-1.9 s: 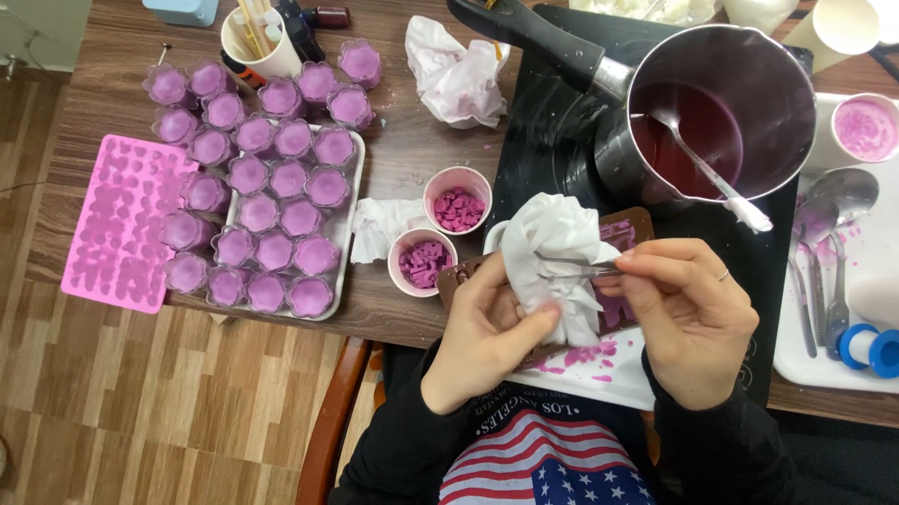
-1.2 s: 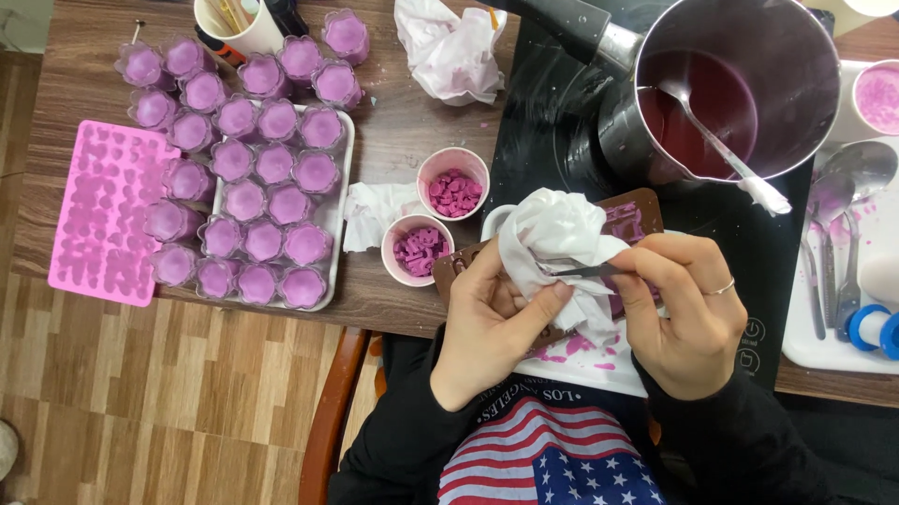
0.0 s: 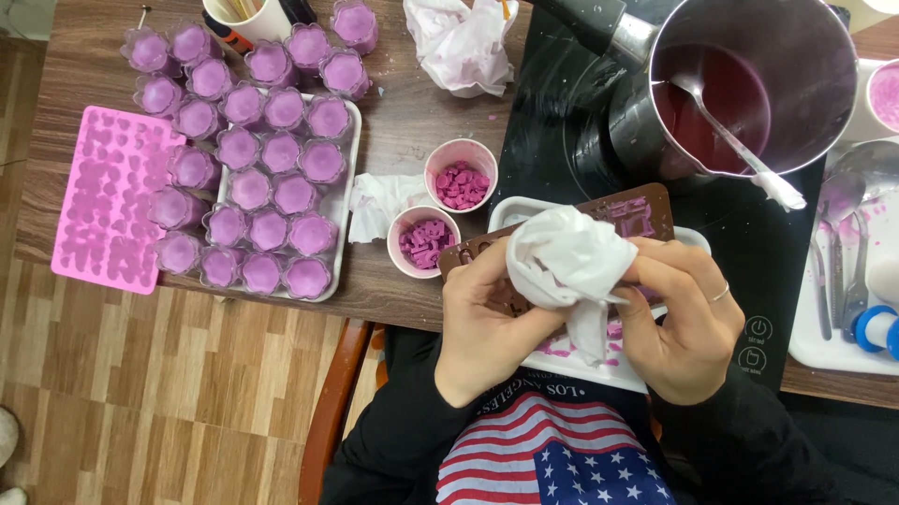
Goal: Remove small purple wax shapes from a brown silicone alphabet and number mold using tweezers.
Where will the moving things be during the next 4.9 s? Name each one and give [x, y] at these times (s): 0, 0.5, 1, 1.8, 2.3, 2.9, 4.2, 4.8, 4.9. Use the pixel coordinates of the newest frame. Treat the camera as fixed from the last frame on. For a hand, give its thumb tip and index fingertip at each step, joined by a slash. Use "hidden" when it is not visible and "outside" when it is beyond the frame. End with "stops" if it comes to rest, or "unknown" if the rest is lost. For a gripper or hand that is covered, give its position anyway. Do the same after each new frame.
crumpled white tissue: [569, 264] [529, 279] [499, 247] [545, 251] [530, 257] [576, 253] [497, 260] [535, 275] [514, 269]
metal tweezers: [624, 290] [571, 305] [627, 277] [611, 271] [604, 266] [630, 256] [625, 275] [598, 277] [596, 283]
left hand: [575, 304]/[562, 240] [543, 285]/[518, 235] [482, 248]/[479, 209] [567, 279]/[552, 233] [538, 268]/[535, 232] [582, 287]/[577, 234] [503, 266]/[493, 240] [567, 290]/[562, 256] [537, 269]/[530, 243]
right hand: [609, 277]/[624, 259] [578, 308]/[594, 294] [641, 276]/[660, 270] [606, 276]/[612, 268] [619, 279]/[618, 275] [644, 272]/[654, 260] [649, 285]/[670, 279] [602, 298]/[608, 295] [615, 299]/[611, 299]

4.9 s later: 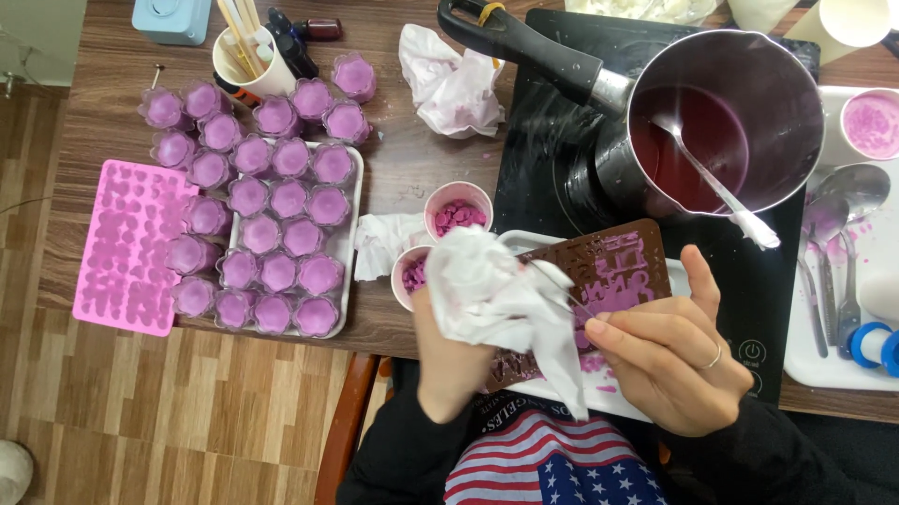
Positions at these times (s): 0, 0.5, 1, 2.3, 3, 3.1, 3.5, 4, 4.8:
crumpled white tissue: [500, 297] [365, 211] [413, 172] stops
metal tweezers: [579, 309] [620, 270] [608, 270] hidden hidden hidden hidden hidden hidden
brown silicone alphabet mold: [576, 297] [576, 297] [552, 297] [551, 289] [555, 293] [556, 290] [571, 284] [576, 284] [583, 277]
left hand: [522, 297]/[514, 271] [365, 208]/[323, 167] [382, 196]/[362, 138] [489, 298]/[446, 239] [488, 283]/[448, 227] [489, 275]/[445, 221] [497, 281]/[458, 223] [500, 300]/[486, 230] [526, 283]/[500, 232]
right hand: [599, 323]/[592, 325] [644, 283]/[657, 273] [636, 283]/[643, 270] [575, 324]/[566, 293] [572, 325]/[571, 294] [572, 325]/[572, 293] [574, 320]/[579, 306] [587, 320]/[579, 299] [584, 333]/[570, 302]

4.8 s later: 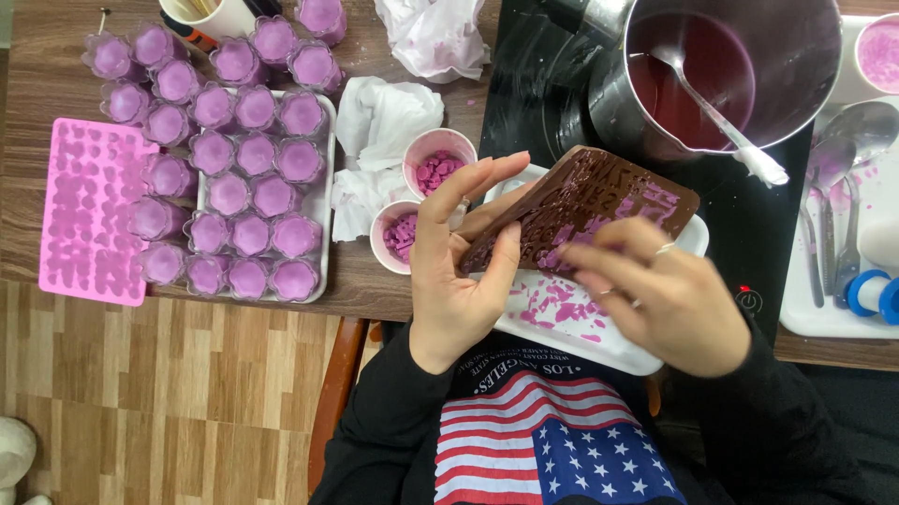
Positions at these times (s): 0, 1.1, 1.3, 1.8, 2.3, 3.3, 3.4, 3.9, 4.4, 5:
metal tweezers: hidden [751, 273] [711, 280] [674, 319] [664, 325] [707, 268] [718, 268] [773, 276] [828, 269] [764, 293]
brown silicone alphabet mold: [579, 217] [586, 224] [568, 230] [580, 275] [583, 285] [589, 221] [591, 223] [605, 229] [621, 232] [635, 252]
left hand: [516, 231]/[485, 172] [548, 235]/[555, 199] [531, 239]/[539, 206] [505, 281]/[533, 255] [509, 305]/[527, 280] [530, 278]/[564, 212] [525, 276]/[558, 208] [533, 255]/[538, 212] [514, 254]/[507, 223] [590, 239]/[592, 209]
right hand: [580, 285]/[565, 252] [685, 206]/[682, 185] [644, 225]/[643, 196] [635, 328]/[637, 280] [635, 329]/[621, 295] [641, 235]/[655, 203] [649, 235]/[664, 196] [707, 255]/[717, 225] [743, 246]/[737, 223] [672, 295]/[672, 234]

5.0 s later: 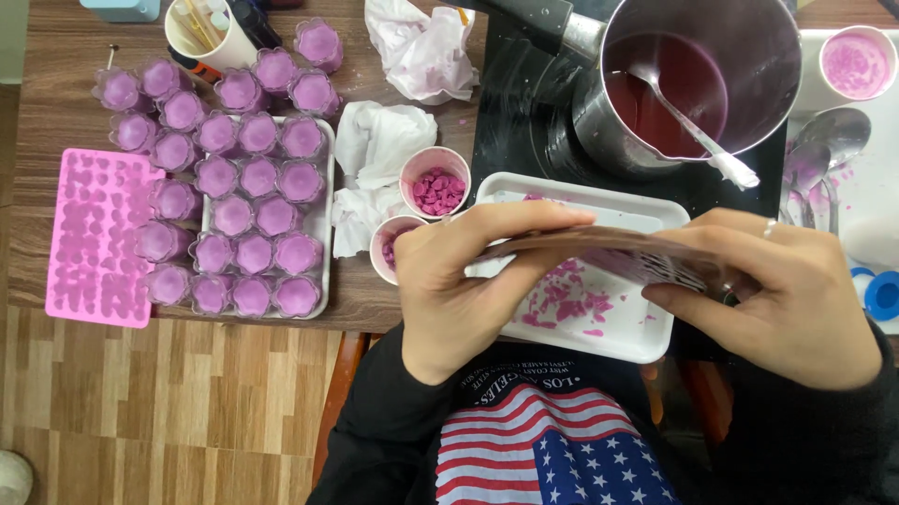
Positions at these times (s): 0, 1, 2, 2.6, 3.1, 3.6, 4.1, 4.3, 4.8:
metal tweezers: [736, 288] [771, 301] [677, 267] [646, 275] [628, 260] [627, 250] [710, 256] [704, 260] [683, 262]
brown silicone alphabet mold: [611, 252] [644, 217] [572, 280] [562, 264] [562, 257] [555, 257] [566, 245] [566, 244] [554, 229]
small purple wax shape: hidden [582, 256] [591, 256] [583, 230] [577, 220] [572, 204] [629, 242] [623, 257] [608, 259]
left hand: [564, 240]/[563, 210] [535, 258]/[533, 215] [584, 265]/[593, 230] [569, 219]/[560, 168] [566, 219]/[553, 162] [549, 235]/[544, 176] [549, 226]/[540, 178] [556, 245]/[549, 184] [608, 274]/[606, 236]
right hand: [653, 295]/[648, 236] [690, 301]/[698, 260] [615, 256]/[614, 220] [586, 255]/[592, 217] [575, 239]/[583, 203] [583, 216]/[579, 195] [635, 245]/[631, 229] [635, 262]/[625, 246] [620, 271]/[615, 257]

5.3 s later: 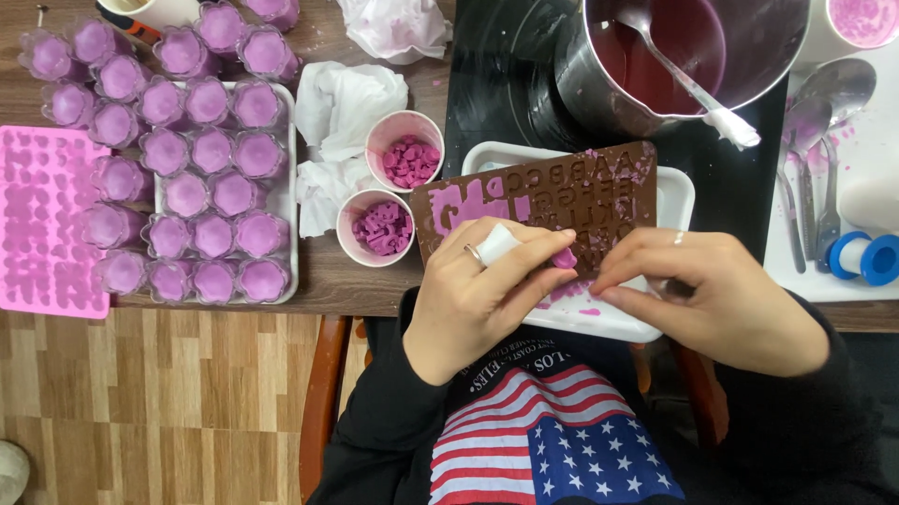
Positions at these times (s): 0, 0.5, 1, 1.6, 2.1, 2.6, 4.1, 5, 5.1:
metal tweezers: [674, 289] [658, 291] [694, 259] [697, 237] [670, 226] [651, 217] [680, 248] [688, 246] [693, 248]
small purple wax shape: [563, 258] [569, 263] [565, 264] [552, 265] [551, 263] [553, 263] [574, 288] stops
left hand: [567, 277]/[564, 232] [568, 281]/[572, 239] [568, 283]/[574, 236] [556, 283]/[564, 240] [556, 281]/[557, 235] [556, 278]/[559, 232] [580, 304]/[591, 262] [586, 309]/[595, 265] [586, 309]/[595, 265]
right hand: [607, 303]/[599, 290] [600, 301]/[587, 274] [806, 215]/[673, 240] [659, 249]/[663, 222] [650, 236]/[630, 232] [630, 222]/[616, 222] [640, 267]/[630, 258] [651, 259]/[643, 252] [649, 260]/[645, 253]

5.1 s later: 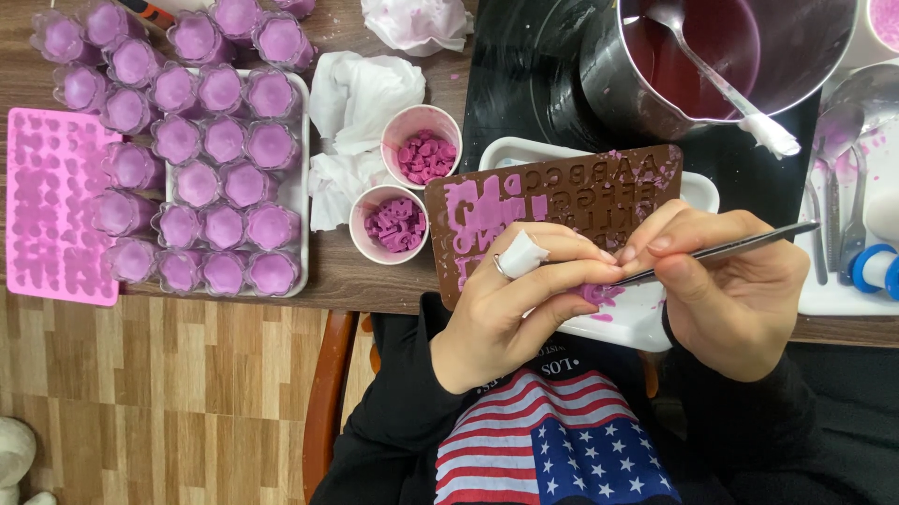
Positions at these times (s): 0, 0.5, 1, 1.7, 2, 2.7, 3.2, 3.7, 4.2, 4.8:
metal tweezers: [714, 252] [724, 262] [700, 243] [691, 240] [683, 235] [700, 238] [696, 240] [667, 250] [620, 247] [622, 229]
small purple wax shape: [593, 293] [594, 299] [597, 305] [600, 313] [601, 314] [586, 290] [580, 289] [520, 289] hidden hidden
left hand: [599, 311]/[611, 266] [601, 319]/[617, 276] [601, 319]/[618, 277] [600, 324]/[622, 288] [602, 324]/[624, 292] [595, 312]/[603, 264] [592, 314]/[591, 267] [528, 304]/[518, 261] [397, 249]/[386, 217] [446, 256]/[419, 213]
right hand: [667, 263]/[663, 256] [661, 273]/[660, 263] [664, 263]/[651, 257] [654, 263]/[643, 259] [652, 251]/[640, 252] [670, 244]/[658, 243] [656, 249]/[646, 245] [624, 268]/[621, 252] [586, 266]/[579, 238] [592, 240]/[581, 216]

